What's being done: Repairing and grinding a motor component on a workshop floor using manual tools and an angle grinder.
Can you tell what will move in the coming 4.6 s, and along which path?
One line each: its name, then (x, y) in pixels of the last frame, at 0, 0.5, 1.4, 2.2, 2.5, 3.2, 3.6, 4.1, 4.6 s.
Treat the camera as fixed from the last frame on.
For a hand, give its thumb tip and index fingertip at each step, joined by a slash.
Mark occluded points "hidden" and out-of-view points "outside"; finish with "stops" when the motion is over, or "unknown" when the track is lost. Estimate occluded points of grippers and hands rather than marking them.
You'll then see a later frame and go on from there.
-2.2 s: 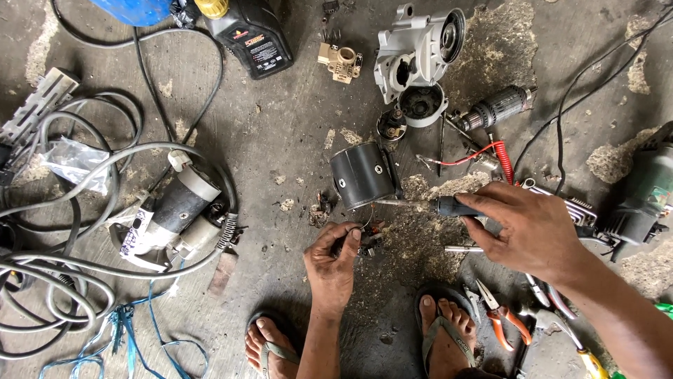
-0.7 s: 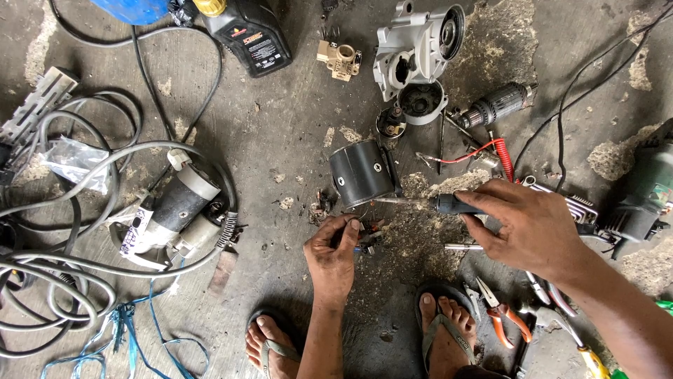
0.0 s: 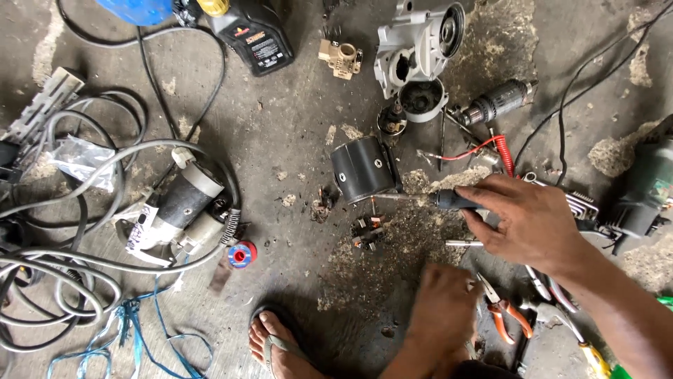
orange-handled needle-nose pliers: (498, 306) (504, 317) (439, 295) (387, 300) (334, 268) (335, 229) stops
left hand: (470, 314)/(471, 294) (486, 306)/(482, 299) (447, 302)/(454, 274) (389, 307)/(389, 307) (330, 286)/(336, 277) (329, 249)/(335, 238) (333, 243)/(336, 241) (332, 244)/(337, 240) (327, 240)/(336, 235)

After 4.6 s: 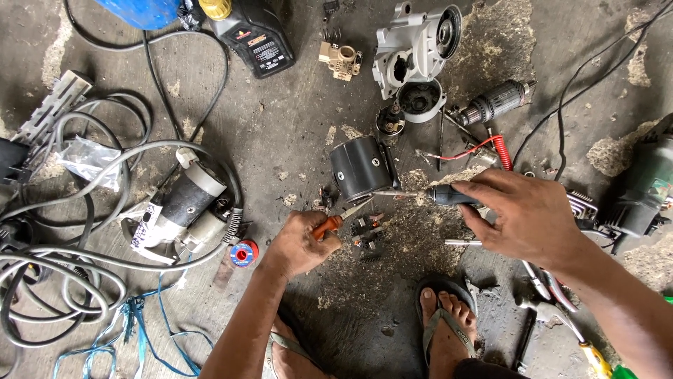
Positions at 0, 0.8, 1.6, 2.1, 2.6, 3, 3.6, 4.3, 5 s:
soldering iron with blue handle: (437, 195) (465, 199) (477, 198) (480, 201) (481, 202) (481, 202) (480, 200) (482, 202) (530, 208)
orange-handled needle-nose pliers: (335, 221) (334, 220) (331, 219) (332, 221) (332, 221) (332, 221) (331, 222) (330, 222) (307, 267)
left hand: (328, 238)/(338, 233) (327, 238)/(338, 231) (325, 235)/(334, 229) (324, 237)/(334, 233) (327, 237)/(334, 232) (326, 238)/(336, 232) (324, 239)/(334, 234) (323, 239)/(333, 234) (303, 280)/(302, 270)
right hand: (466, 202)/(459, 184) (493, 211)/(488, 191) (508, 212)/(507, 192) (509, 214)/(507, 193) (511, 216)/(510, 193) (512, 216)/(509, 193) (508, 215)/(506, 195) (511, 218)/(511, 196) (541, 222)/(549, 201)

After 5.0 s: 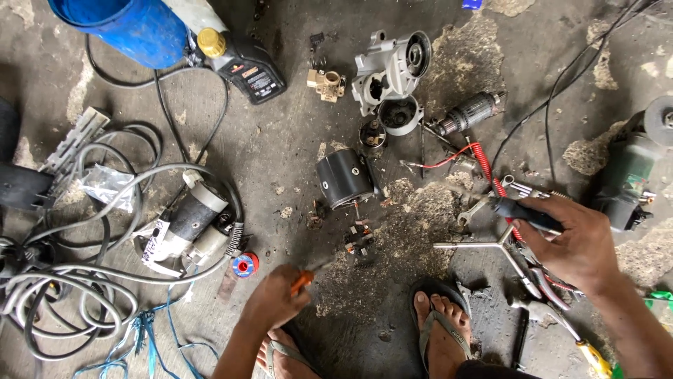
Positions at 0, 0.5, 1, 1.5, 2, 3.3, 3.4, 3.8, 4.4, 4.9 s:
soldering iron with blue handle: (503, 207) (541, 104) (508, 106) stops
orange-handled needle-nose pliers: (306, 277) (314, 293) (314, 293) (314, 293) (314, 293) (314, 293) (314, 293) (314, 293) (314, 293) (337, 315)
black cylindrical motor housing: (346, 177) (346, 177) (346, 185) (366, 243) (401, 264) (367, 207) (369, 206) (368, 201) (355, 194) (357, 197)
left hand: (304, 291)/(303, 282) (307, 223)/(301, 182) (319, 197)/(361, 166) (392, 245)/(336, 227) (394, 305)/(360, 268) (364, 236)/(371, 175) (365, 231)/(371, 176) (370, 229)/(369, 175) (340, 221)/(367, 168) (340, 215)/(366, 165)
right hand: (519, 221)/(524, 200) (540, 137)/(551, 116) (520, 129)/(535, 101) (439, 302)/(428, 239) (404, 308)/(402, 237) (408, 215)/(405, 206) (397, 213)/(397, 204) (394, 205)/(396, 200) (389, 309)/(376, 295) (349, 318)/(341, 308)

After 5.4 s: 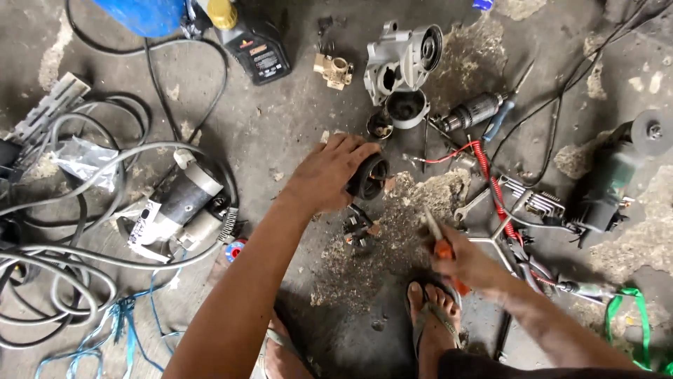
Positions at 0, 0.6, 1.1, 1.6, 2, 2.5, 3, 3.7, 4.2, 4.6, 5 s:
orange-handled needle-nose pliers: (442, 246) (422, 210) (417, 208) (422, 201) (422, 199) (425, 209) (446, 265) (439, 255) stops
black cylindrical motor housing: (363, 175) (361, 179) (362, 180) (362, 179) (368, 178) (374, 177) (379, 167) (380, 177) (392, 180) stops
dark green angle grinder: (614, 176) (614, 176) (614, 176) (614, 176) (614, 176) (614, 176) (614, 176) (613, 176) (611, 185) (564, 198) (512, 202)
left hand: (347, 197)/(375, 147) (344, 198)/(372, 150) (345, 197)/(373, 150) (344, 198)/(372, 150) (348, 199)/(376, 150) (357, 201)/(382, 148) (376, 202)/(358, 139) (370, 211)/(351, 143) (405, 211)/(412, 197) (548, 319)/(499, 242) (494, 296)/(476, 252)
right hand: (428, 274)/(426, 246) (432, 231)/(420, 219) (428, 232)/(411, 205) (433, 216)/(416, 208) (432, 210)/(409, 209) (435, 231)/(405, 209) (449, 272)/(453, 251) (586, 196)/(628, 204) (607, 197)/(609, 206) (566, 222)/(548, 207) (498, 218)/(497, 202)

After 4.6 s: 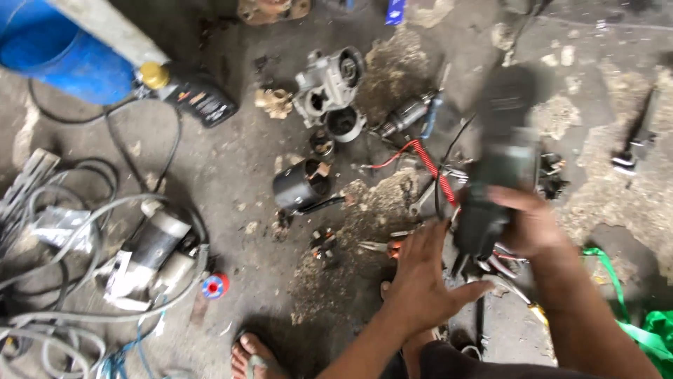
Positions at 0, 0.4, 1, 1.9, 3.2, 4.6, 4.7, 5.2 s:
black cylindrical motor housing: (302, 185) (302, 185) (302, 185) (312, 172) (319, 173) stops
dark green angle grinder: (497, 172) (452, 184) (436, 194) (408, 200) (402, 210) stops
left hand: (487, 284)/(443, 221) (449, 274)/(428, 236) (305, 204)/(307, 198) (327, 223)/(283, 173) (327, 225)/(303, 166) stops
right hand: (501, 193)/(486, 182) (439, 200)/(440, 186) (431, 216)/(426, 194) (408, 223)/(406, 198) (396, 226)/(399, 213) (393, 221)/(398, 211) (393, 221)/(399, 211) (384, 220)/(396, 206)

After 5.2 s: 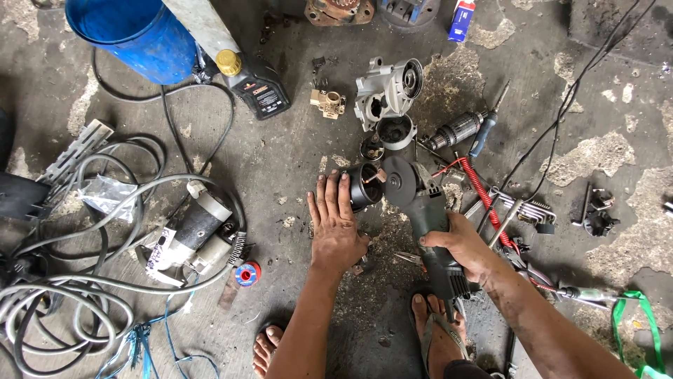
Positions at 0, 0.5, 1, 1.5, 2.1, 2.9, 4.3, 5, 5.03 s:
dark green angle grinder: (430, 224) (429, 225) (471, 226) (474, 218) (441, 210) stops
left hand: (356, 237)/(342, 175) (357, 236)/(342, 175) (357, 232)/(343, 163) (360, 217)/(353, 158) (363, 211)/(350, 161) stops
right hand: (417, 236)/(425, 223) (416, 242)/(423, 228) (462, 236)/(461, 217) (468, 246)/(473, 202) (431, 241)/(452, 192) (427, 241)/(449, 193) stops

